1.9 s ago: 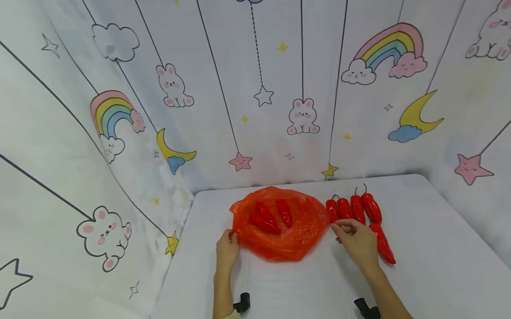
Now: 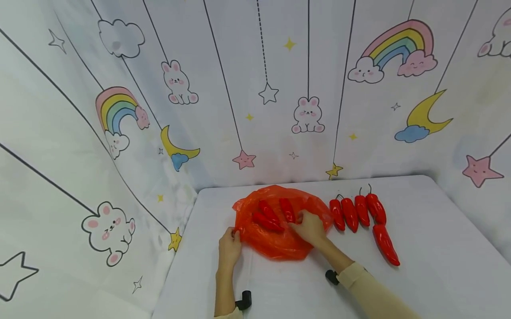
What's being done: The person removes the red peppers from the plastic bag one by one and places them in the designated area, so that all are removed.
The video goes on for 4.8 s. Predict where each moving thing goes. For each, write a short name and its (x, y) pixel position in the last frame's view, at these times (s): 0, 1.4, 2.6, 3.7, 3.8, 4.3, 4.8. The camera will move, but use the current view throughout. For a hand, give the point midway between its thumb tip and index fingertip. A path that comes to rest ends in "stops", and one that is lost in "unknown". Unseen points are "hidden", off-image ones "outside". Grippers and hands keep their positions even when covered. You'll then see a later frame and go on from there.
right hand: (295, 223) (297, 224) (300, 221) (303, 225) (303, 226) (307, 229) (309, 229)

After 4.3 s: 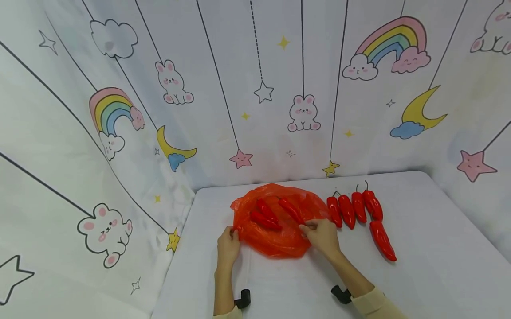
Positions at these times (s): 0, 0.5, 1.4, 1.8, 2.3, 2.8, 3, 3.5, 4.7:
red pepper: (291, 210) (293, 210) (303, 211) (309, 213) (317, 213) (325, 212) (328, 212) (336, 215) (355, 227)
right hand: (304, 226) (307, 227) (316, 230) (322, 232) (329, 232) (337, 232) (340, 232) (347, 236) (366, 248)

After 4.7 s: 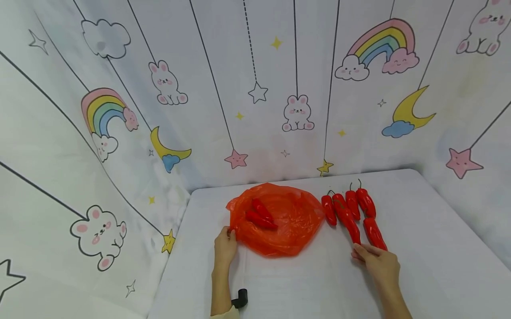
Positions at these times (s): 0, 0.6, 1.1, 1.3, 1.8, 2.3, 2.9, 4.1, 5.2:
red pepper: (349, 224) (356, 231) (362, 234) stops
right hand: (360, 245) (365, 251) (370, 253) (372, 254) (374, 256) (380, 258) (374, 246) (300, 226) (277, 225)

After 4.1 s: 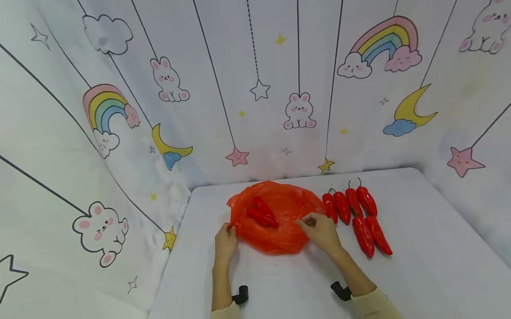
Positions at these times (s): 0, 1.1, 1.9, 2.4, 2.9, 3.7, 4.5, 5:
red pepper: (262, 218) (262, 218) (262, 218) (263, 217) (265, 216) (274, 214) (294, 217) (312, 222)
right hand: (301, 224) (279, 223) (274, 225) (275, 224) (278, 223) (287, 224) (307, 230) (321, 238)

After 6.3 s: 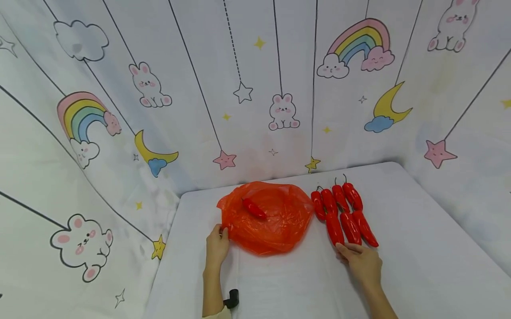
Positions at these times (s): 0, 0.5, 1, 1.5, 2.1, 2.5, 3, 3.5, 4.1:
right hand: (343, 246) (347, 249) (345, 246) (317, 228) (280, 214) (270, 212) (264, 215) (264, 214) (268, 212)

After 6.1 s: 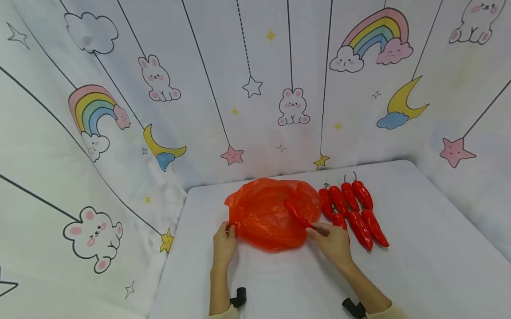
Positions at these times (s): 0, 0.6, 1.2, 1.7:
red pepper: (297, 214) (312, 214) (324, 222) hidden
right hand: (311, 228) (324, 232) (334, 239) unknown

